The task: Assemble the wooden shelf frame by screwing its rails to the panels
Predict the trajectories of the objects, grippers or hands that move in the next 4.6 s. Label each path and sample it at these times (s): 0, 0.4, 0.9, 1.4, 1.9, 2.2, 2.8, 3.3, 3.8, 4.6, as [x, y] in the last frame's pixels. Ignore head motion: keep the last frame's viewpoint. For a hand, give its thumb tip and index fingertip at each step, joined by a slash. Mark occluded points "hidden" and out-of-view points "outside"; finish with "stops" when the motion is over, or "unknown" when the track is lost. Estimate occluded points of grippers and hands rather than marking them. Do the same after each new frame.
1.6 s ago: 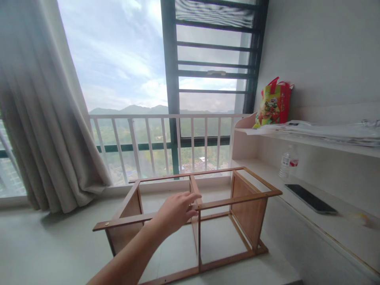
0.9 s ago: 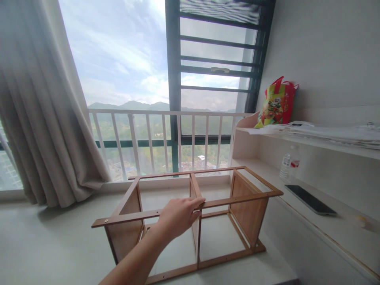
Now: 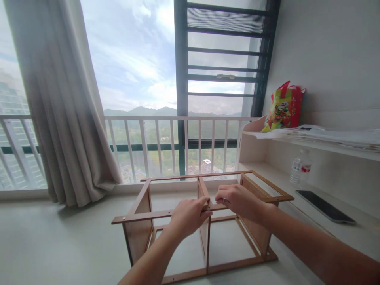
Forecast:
small metal hex key: hidden hidden hidden hidden hidden hidden [221, 194] [214, 197] stops
left hand: [209, 214]/[208, 202] [209, 214]/[206, 206] [210, 213]/[206, 207] [210, 215]/[207, 205] [210, 213]/[206, 208] [211, 213]/[206, 209] [211, 208]/[214, 206] [213, 209]/[213, 212] [211, 210]/[210, 217] [210, 210]/[209, 218]
right hand: [219, 199]/[218, 205] [215, 207]/[213, 211] [208, 211]/[210, 211] [206, 207]/[207, 210] [207, 209]/[209, 210] [211, 209]/[212, 210] [221, 195]/[216, 196] [212, 199]/[216, 202] [208, 199]/[210, 199] [206, 198]/[209, 198]

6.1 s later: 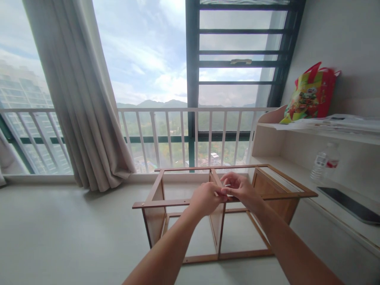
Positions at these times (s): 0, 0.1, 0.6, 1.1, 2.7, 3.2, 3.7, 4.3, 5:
right hand: [221, 189]/[222, 184] [223, 187]/[223, 186] [222, 185]/[231, 192] [223, 185]/[221, 188] [221, 184]/[223, 187] [220, 183]/[226, 188] [220, 184]/[228, 188] [223, 181]/[222, 183] [219, 186]/[227, 190]

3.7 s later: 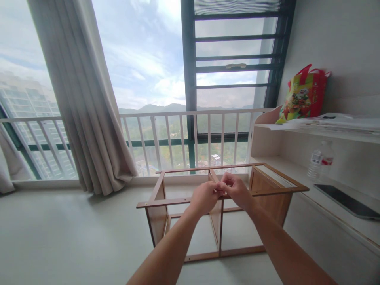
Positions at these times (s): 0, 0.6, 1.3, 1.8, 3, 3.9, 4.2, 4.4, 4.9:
right hand: [217, 183]/[225, 187] [219, 180]/[219, 182] [216, 185]/[224, 189] [218, 183]/[216, 185] [222, 180]/[218, 188] [223, 185]/[221, 191] [223, 183]/[220, 191] [224, 183]/[219, 191] [225, 188]/[223, 192]

